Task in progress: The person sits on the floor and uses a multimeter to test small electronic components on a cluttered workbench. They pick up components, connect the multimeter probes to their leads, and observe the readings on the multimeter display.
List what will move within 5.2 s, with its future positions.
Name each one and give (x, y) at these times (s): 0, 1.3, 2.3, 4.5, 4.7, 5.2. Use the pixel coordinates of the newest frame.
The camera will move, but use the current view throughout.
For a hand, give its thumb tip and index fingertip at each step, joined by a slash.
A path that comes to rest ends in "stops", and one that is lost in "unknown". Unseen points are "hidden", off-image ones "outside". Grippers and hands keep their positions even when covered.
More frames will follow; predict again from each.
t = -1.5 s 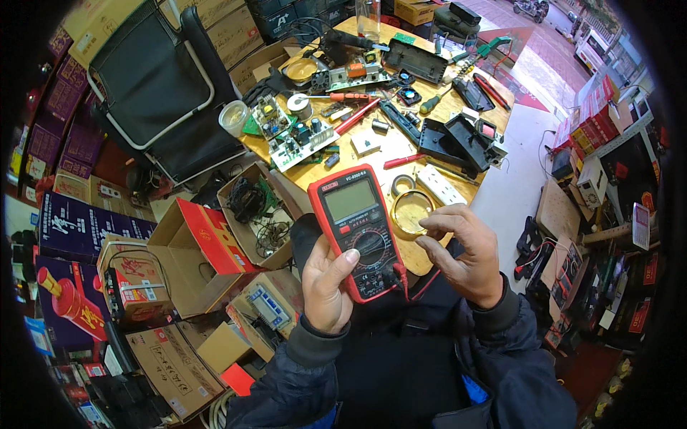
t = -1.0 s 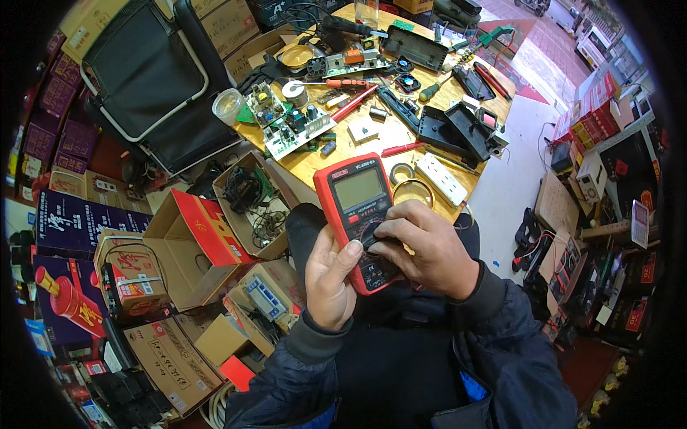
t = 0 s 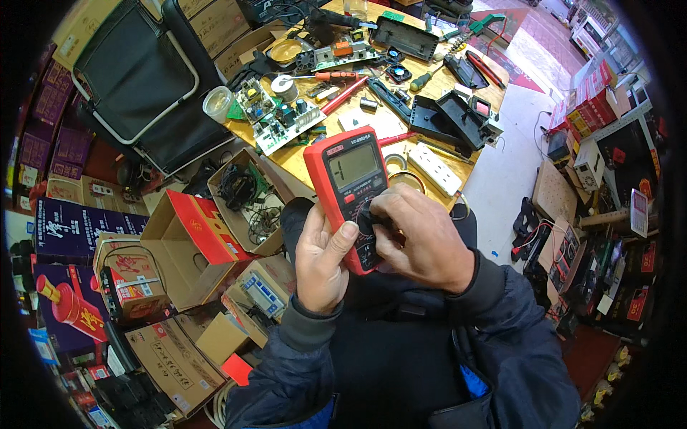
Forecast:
red digital multimeter: (352, 199) (149, 179) (216, 114) (346, 102) (367, 97) (371, 92)
red-tipped test probe with red lead: hidden hidden hidden (657, 235) (647, 241) (617, 236)
black-tipped test probe with black lead: hidden hidden hidden (646, 207) (648, 204) (620, 210)
left hand: (352, 223)/(342, 187) (119, 236)/(118, 188) (184, 146)/(199, 113) (322, 97)/(340, 95) (358, 86)/(366, 85) (361, 83)/(367, 81)
right hand: (380, 231)/(376, 211) (492, 250)/(491, 248) (566, 261)/(557, 267) unknown

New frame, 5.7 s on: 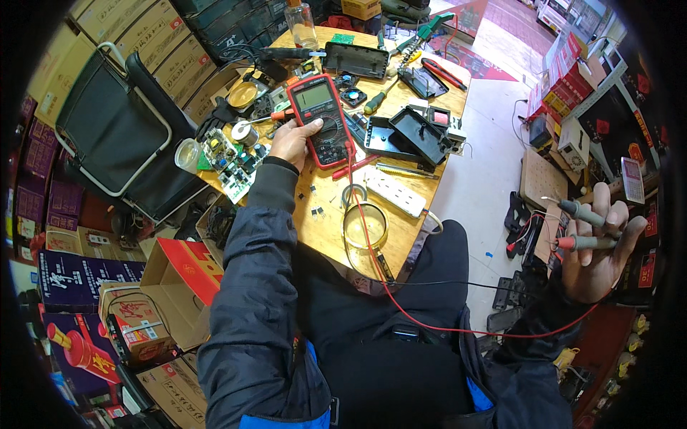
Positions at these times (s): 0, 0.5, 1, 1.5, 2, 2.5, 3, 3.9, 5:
red-tipped test probe with red lead: (587, 242) (533, 246) (378, 315) (365, 241) (365, 255) (400, 252) (398, 209) (374, 238) (367, 222)
black-tipped test probe with black lead: (585, 214) (528, 217) (351, 312) (266, 270) (280, 250) (281, 264) (292, 258) (289, 262) (288, 243)
gold-rimmed magnifying glass: (365, 225) (365, 225) (365, 225) (365, 225) (365, 225) (365, 225) (364, 187) stops
white power strip: (394, 192) (394, 192) (394, 192) (394, 192) (394, 192) (394, 192) (405, 178) stops
small grey tape roll: (354, 196) (354, 196) (354, 196) (354, 196) (354, 196) (354, 196) (343, 185) stops
left hand: (318, 119)/(318, 115) (294, 127)/(283, 116) (343, 314)/(349, 295) (273, 265)/(276, 250) (290, 241)/(292, 234) (289, 256)/(290, 247) (298, 248)/(297, 238) (301, 250)/(298, 242) (303, 228)/(298, 226)
right hand: (638, 221)/(606, 231) (603, 246)/(559, 229) (364, 330)/(353, 310) (365, 251)/(359, 238) (363, 265)/(360, 252) (401, 255)/(397, 250) (410, 204)/(396, 202) (368, 245)/(369, 234) (350, 224)/(346, 211)

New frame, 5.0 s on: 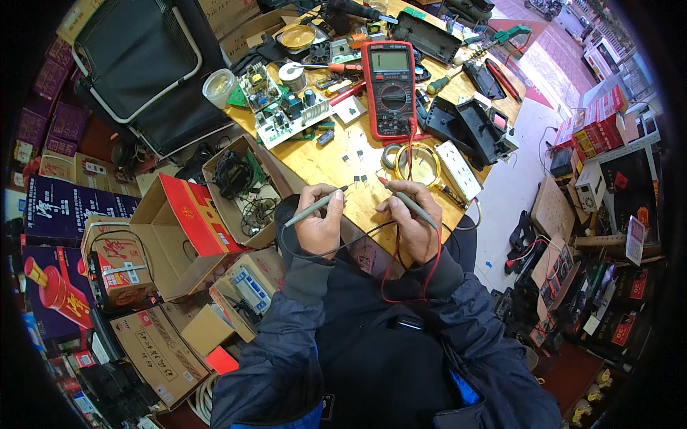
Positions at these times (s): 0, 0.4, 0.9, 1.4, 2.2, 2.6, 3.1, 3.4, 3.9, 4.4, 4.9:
red-tipped test probe with red lead: (409, 203) (405, 199) (401, 204) (399, 203) stops
right hand: (392, 200)/(390, 185) (384, 197)/(383, 187) (377, 198)/(381, 191) (375, 197)/(377, 192) stops

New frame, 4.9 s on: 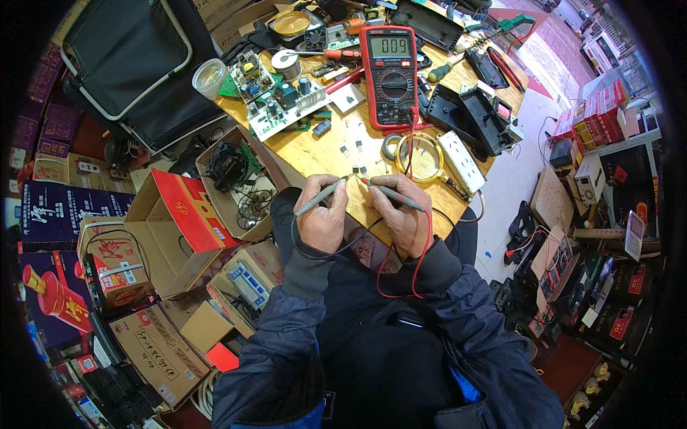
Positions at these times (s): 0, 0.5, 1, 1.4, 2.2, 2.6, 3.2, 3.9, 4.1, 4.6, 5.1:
red-tipped test probe with red lead: (394, 195) (408, 196) (405, 195) (407, 195) (408, 194) (402, 193) stops
small black transistor: (355, 171) (355, 172) hidden hidden (304, 151) stops
right hand: (370, 191)/(371, 185) (382, 188)/(384, 184) (382, 186)/(385, 181) (382, 187)/(385, 182) (384, 184)/(386, 180) (377, 186)/(381, 182) stops

